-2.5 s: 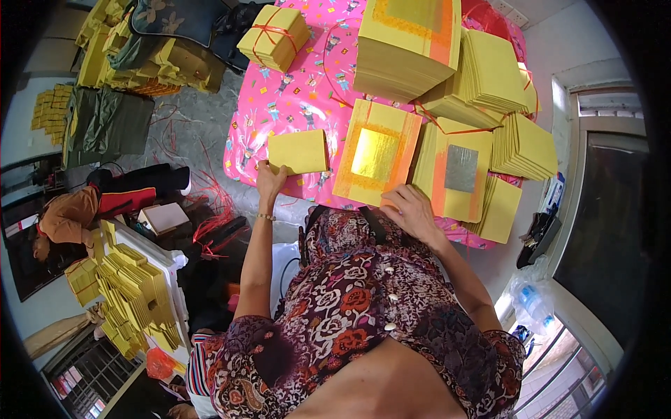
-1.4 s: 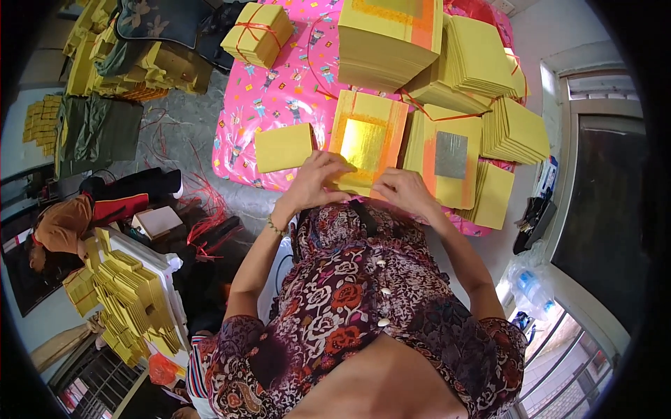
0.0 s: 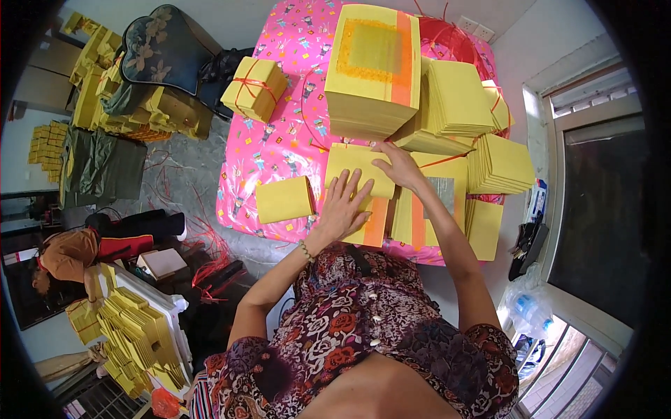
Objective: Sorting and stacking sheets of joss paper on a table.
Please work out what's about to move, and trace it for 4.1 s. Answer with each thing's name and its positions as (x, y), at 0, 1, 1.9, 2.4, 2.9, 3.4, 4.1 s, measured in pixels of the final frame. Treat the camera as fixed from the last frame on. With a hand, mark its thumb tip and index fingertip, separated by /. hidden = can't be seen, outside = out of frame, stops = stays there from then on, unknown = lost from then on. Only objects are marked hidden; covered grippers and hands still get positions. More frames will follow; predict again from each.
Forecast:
yellow joss paper with gold foil: (361, 171) (360, 172) (359, 172) (360, 173) (361, 171) (361, 170) (338, 169)
left hand: (367, 213)/(371, 180) (370, 212)/(369, 177) (372, 216)/(368, 178) (372, 219)/(369, 178) (357, 221)/(351, 179) (343, 197)/(340, 171) (319, 176)/(310, 165)
right hand: (373, 164)/(375, 150) (363, 159)/(365, 147) (362, 160)/(364, 145) (369, 196)/(374, 193) (367, 196)/(375, 192) (369, 201)/(371, 184) (362, 201)/(358, 190)

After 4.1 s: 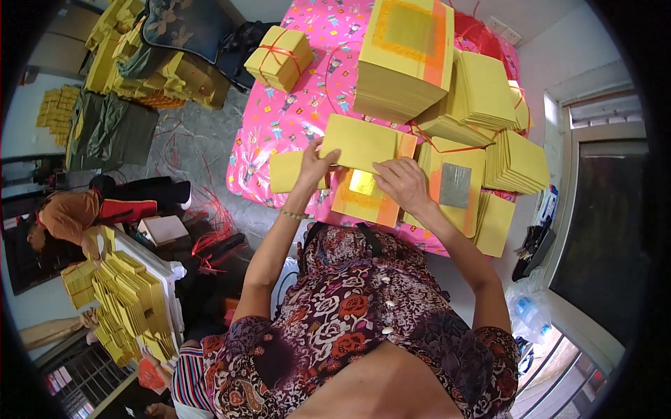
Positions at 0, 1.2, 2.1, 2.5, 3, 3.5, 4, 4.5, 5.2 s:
yellow joss paper with gold foil: (359, 144) (298, 172) stops
yellow joss paper with gold foil: (369, 184) (369, 184) (369, 184) (369, 184) (378, 173) (383, 166) (390, 148) stops
left hand: (337, 149)/(329, 139) (282, 181)/(280, 179) (282, 183)/(276, 181) (281, 178)/(263, 170) (356, 218)/(363, 199) (357, 205)/(366, 187) (384, 199)/(392, 166) (388, 202)/(392, 161) unknown
right hand: (379, 178)/(377, 167) (391, 202)/(390, 194) (387, 206)/(390, 198) (378, 224)/(381, 214) (381, 210)/(384, 209) (382, 206)/(386, 202) (402, 138)/(405, 139) (392, 131)/(390, 124) (386, 138)/(382, 126)

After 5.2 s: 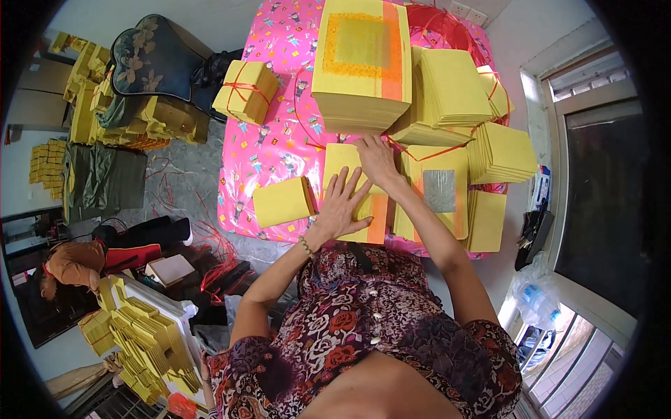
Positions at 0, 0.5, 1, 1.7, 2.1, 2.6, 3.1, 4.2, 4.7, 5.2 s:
yellow joss paper with gold foil: (358, 170) (357, 170) (357, 170) (358, 170) (359, 170) (360, 170) (359, 168) (283, 194) (282, 201) (283, 201)
right hand: (363, 153)/(357, 142) (361, 161)/(358, 143) (361, 157)/(357, 142) (370, 183)/(371, 161) (365, 220)/(373, 184) (360, 224)/(368, 186) (366, 212)/(369, 181) (381, 200)/(379, 185) (387, 206)/(383, 191) (386, 208)/(383, 192)

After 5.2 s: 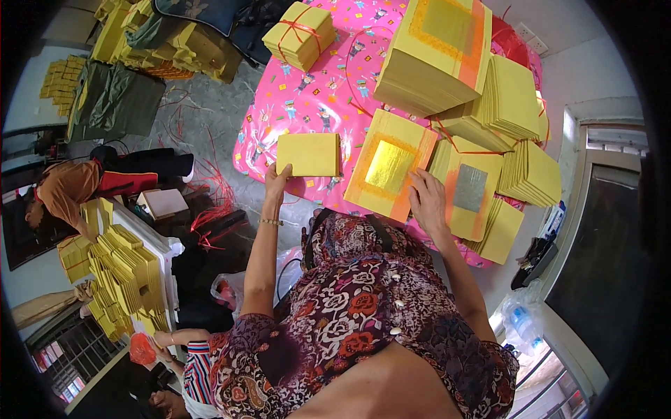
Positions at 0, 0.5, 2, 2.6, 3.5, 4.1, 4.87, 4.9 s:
yellow joss paper with gold foil: (390, 166) (390, 166) (389, 163) (391, 159) (394, 141) stops
left hand: (289, 163)/(287, 160) (291, 165)/(273, 161) (370, 203)/(370, 196) (368, 196)/(381, 178) (400, 187)/(408, 151) (399, 186)/(406, 152) stops
right hand: (413, 189)/(414, 173) (405, 199)/(407, 189) (393, 203)/(397, 204) (399, 199)/(404, 196) (416, 125)/(418, 121) (402, 127)/(399, 117) stops

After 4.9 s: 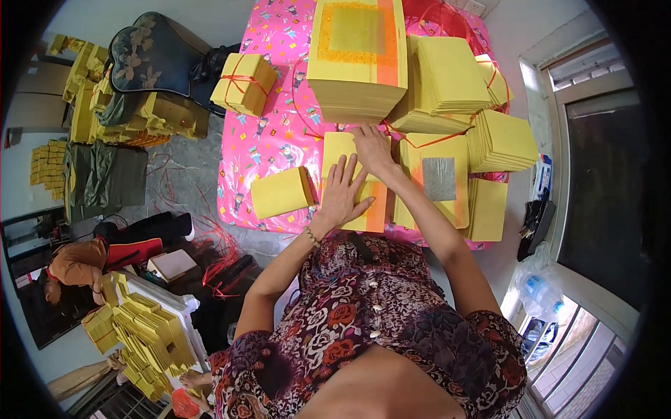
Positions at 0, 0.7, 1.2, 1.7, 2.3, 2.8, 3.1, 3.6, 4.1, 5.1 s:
yellow joss paper with gold foil: (356, 157) (357, 158) (357, 158) (357, 157) (358, 158) (359, 157) (359, 157) (357, 153) (322, 161) (282, 190)
left hand: (372, 198)/(366, 165) (373, 202)/(367, 165) (371, 205)/(367, 164) (365, 211)/(358, 174) (364, 215)/(357, 174) (351, 213)/(341, 174) (350, 207)/(342, 172) (354, 181)/(352, 179) (317, 175)/(320, 174) (279, 203)/(275, 199)
right hand: (358, 146)/(354, 133) (378, 196)/(374, 170) (371, 202)/(374, 172) (366, 204)/(374, 171) (364, 206)/(366, 175) (361, 209)/(368, 174) (367, 202)/(369, 172) (372, 181)/(368, 167) (371, 189)/(366, 172) (383, 203)/(378, 189)

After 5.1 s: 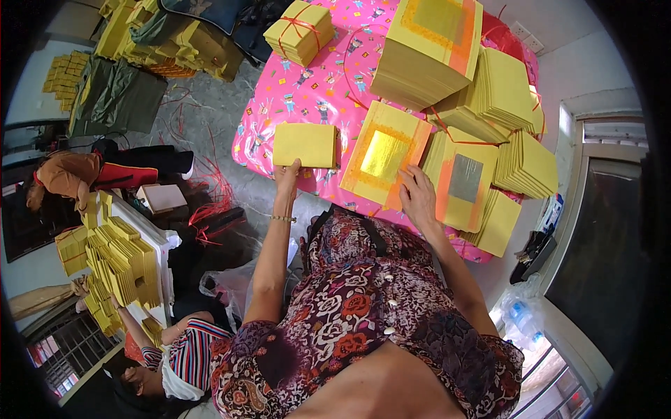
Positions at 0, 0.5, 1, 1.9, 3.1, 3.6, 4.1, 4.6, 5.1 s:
yellow joss paper with gold foil: (386, 155) (386, 155) (386, 155) (393, 157) (393, 155) (401, 148) (401, 131) stops
left hand: (297, 158)/(294, 153) (297, 157)/(289, 156) (295, 158)/(262, 157) (367, 189)/(370, 183) (368, 185)/(366, 182) (373, 175)/(378, 160) (396, 177)/(401, 146) unknown
right hand: (404, 186)/(404, 171) (399, 190)/(401, 173) (385, 209)/(388, 192) (388, 191)/(391, 193) (389, 188)/(392, 193) (393, 187)/(396, 183) (412, 124)/(416, 121) (394, 120)/(400, 110) (394, 122)/(400, 113)

